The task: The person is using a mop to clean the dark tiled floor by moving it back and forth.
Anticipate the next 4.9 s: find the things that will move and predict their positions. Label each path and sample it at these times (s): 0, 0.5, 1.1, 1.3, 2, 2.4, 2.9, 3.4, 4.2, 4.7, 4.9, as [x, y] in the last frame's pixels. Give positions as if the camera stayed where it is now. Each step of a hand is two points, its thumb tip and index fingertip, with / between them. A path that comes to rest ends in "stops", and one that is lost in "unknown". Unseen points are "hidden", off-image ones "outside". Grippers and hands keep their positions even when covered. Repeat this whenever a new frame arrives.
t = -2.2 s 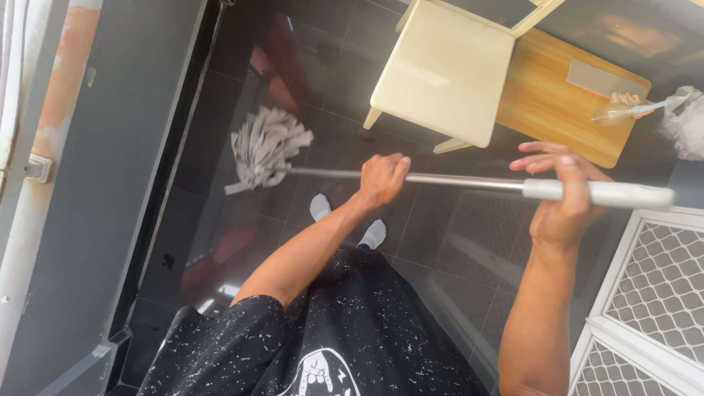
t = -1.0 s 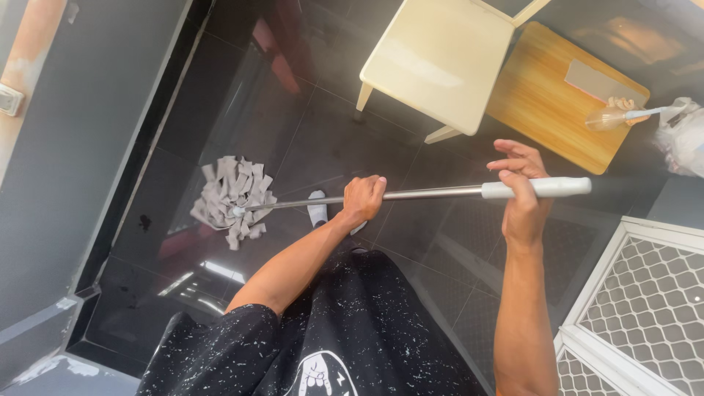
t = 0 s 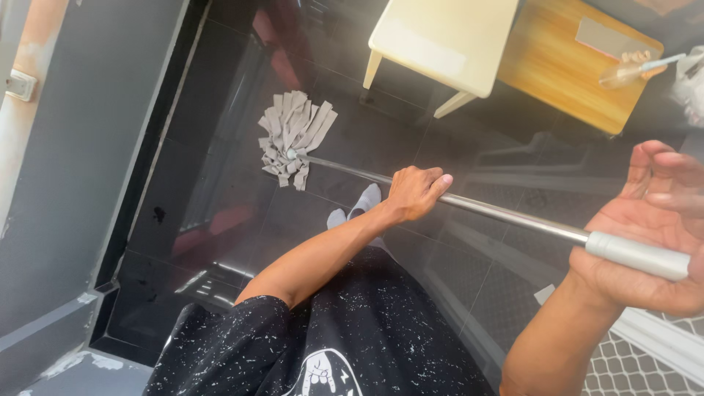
grey strip mop with metal handle: [451, 199] [449, 199] [454, 234] [467, 226] [398, 216] [375, 183] [378, 128] [321, 108] [278, 52] [246, 81] [237, 39]
left hand: [447, 177]/[429, 193] [452, 167]/[440, 174] [446, 208]/[433, 220] [457, 196]/[441, 205] [389, 192]/[382, 207] [370, 158]/[363, 170] [371, 105]/[367, 125] [318, 94]/[318, 114] [281, 37]/[288, 65] [255, 76]/[263, 100] [258, 32]/[263, 56]
right hand: [701, 245]/[627, 214] [642, 382]/[554, 332] outside/[629, 307] outside/[642, 328] [577, 218]/[529, 245] [572, 223]/[514, 239] [594, 111]/[534, 148] [473, 30]/[442, 89] outside/[418, 22] outside/[345, 29] outside/[344, 13]

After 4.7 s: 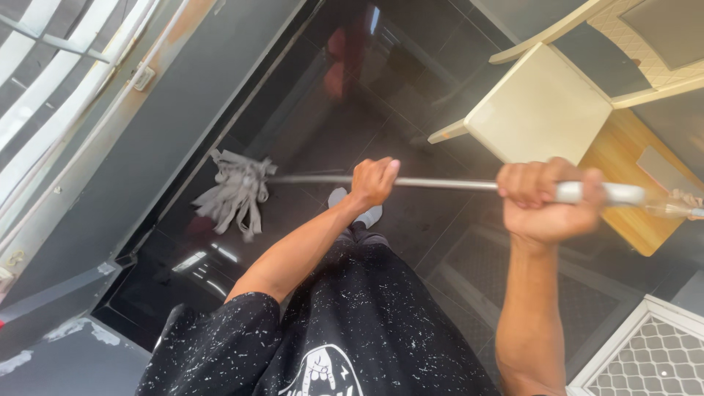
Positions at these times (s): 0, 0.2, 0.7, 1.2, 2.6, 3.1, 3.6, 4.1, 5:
grey strip mop with metal handle: [405, 181] [430, 164] [451, 154] [465, 150] [429, 153] [457, 118] [500, 55] outside outside
left hand: [395, 162]/[389, 178] [424, 138]/[413, 150] [440, 127]/[428, 139] [450, 124]/[436, 137] [417, 138]/[407, 157] [446, 104]/[432, 119] [478, 51]/[466, 72] outside/[494, 24] outside
right hand: [605, 174]/[549, 207] [678, 227]/[593, 237] [627, 246]/[576, 249] [649, 237]/[588, 242] [646, 136]/[588, 178] [666, 165]/[615, 193] outside outside outside

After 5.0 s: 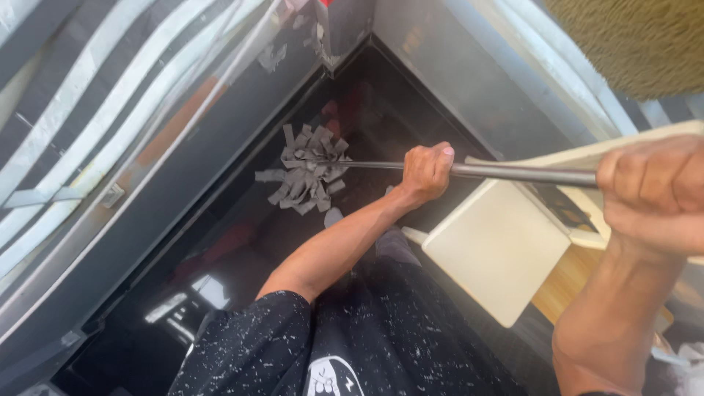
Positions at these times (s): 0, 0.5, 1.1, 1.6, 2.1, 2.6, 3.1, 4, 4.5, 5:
grey strip mop with metal handle: [460, 171] [535, 70] [544, 48] [540, 37] [502, 56] [539, 57] [469, 102] [328, 197] [317, 187] [329, 135]
left hand: [447, 147]/[441, 165] [512, 64]/[504, 76] [524, 38]/[517, 62] [516, 24]/[514, 47] [478, 50]/[481, 71] [518, 51]/[517, 73] [446, 91]/[450, 109] [320, 176]/[331, 186] [322, 169]/[321, 172] [321, 117]/[336, 133]
right hand: [673, 192]/[688, 197] outside outside outside outside outside outside [452, 129]/[460, 164] [413, 130]/[433, 160] [439, 55]/[452, 94]

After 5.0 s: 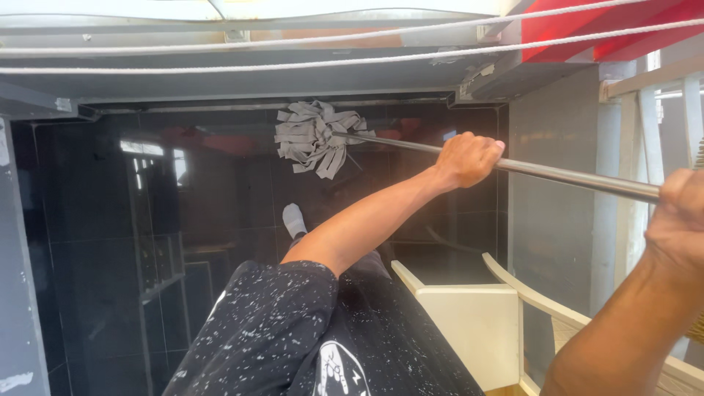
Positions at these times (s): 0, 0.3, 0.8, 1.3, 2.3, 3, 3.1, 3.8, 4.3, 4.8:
grey strip mop with metal handle: [507, 164] [418, 147] [303, 156] [287, 155] [343, 215] [110, 238] [91, 240] [190, 263] [146, 245] [227, 262]
left hand: [500, 143]/[488, 162] [413, 130]/[407, 148] [313, 148]/[311, 157] [298, 138]/[301, 157] [344, 192]/[342, 205] [149, 210]/[153, 221] [140, 212]/[144, 221] [223, 227]/[229, 234] [175, 214]/[180, 224] [223, 244]/[228, 260]
right hand: outside/[682, 232] [617, 149]/[586, 181] [419, 188]/[426, 205] [402, 176]/[403, 196] [472, 305]/[497, 310] [113, 270]/[128, 279] [73, 292]/[96, 297] [233, 375]/[231, 367] [173, 285]/[172, 294] [328, 346]/[353, 346]

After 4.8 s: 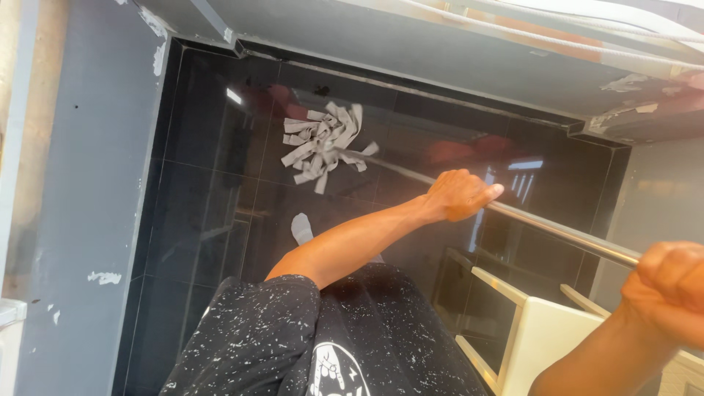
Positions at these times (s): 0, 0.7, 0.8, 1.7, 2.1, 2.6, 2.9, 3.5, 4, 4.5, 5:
grey strip mop with metal handle: [498, 207] [357, 188] [349, 180] [298, 178] [243, 173] [253, 170] [226, 111] [243, 112] [226, 78] [231, 92] [212, 67]
left hand: [495, 190]/[467, 208] [360, 170]/[353, 185] [357, 160]/[349, 172] [308, 160]/[308, 175] [265, 150]/[265, 161] [269, 155]/[267, 166] [248, 103]/[247, 112] [269, 120]/[254, 123] [260, 77]/[252, 98] [265, 99]/[260, 110] [247, 71]/[237, 85]
right hand: [687, 290]/[690, 298] [484, 226]/[481, 245] [451, 239]/[453, 252] [391, 210]/[393, 227] [265, 243]/[283, 249] [322, 162]/[319, 179] [249, 144]/[255, 149] [329, 30]/[310, 60] [263, 37]/[256, 9] [294, 5]/outside [283, 9]/[255, 18]

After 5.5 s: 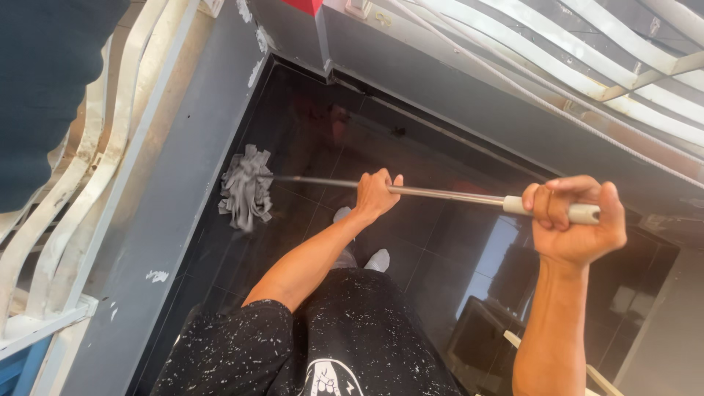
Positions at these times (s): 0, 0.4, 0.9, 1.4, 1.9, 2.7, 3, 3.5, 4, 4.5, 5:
grey strip mop with metal handle: [407, 190] [408, 181] [409, 233] [411, 228] [377, 284] [352, 347] [383, 368] outside outside outside outside
left hand: [402, 177]/[388, 187] [401, 161]/[388, 167] [402, 217]/[387, 225] [400, 195]/[388, 201] [372, 250]/[361, 260] [366, 280]/[354, 289] [385, 312]/[372, 320] [418, 334]/[405, 338] [436, 372]/[423, 375] [479, 329]/[464, 332] [474, 323]/[456, 324]
right hand: [616, 189]/[554, 196] [564, 230]/[522, 234] [582, 228]/[548, 237] [555, 309]/[517, 305] [541, 332]/[506, 335] outside outside outside outside outside outside

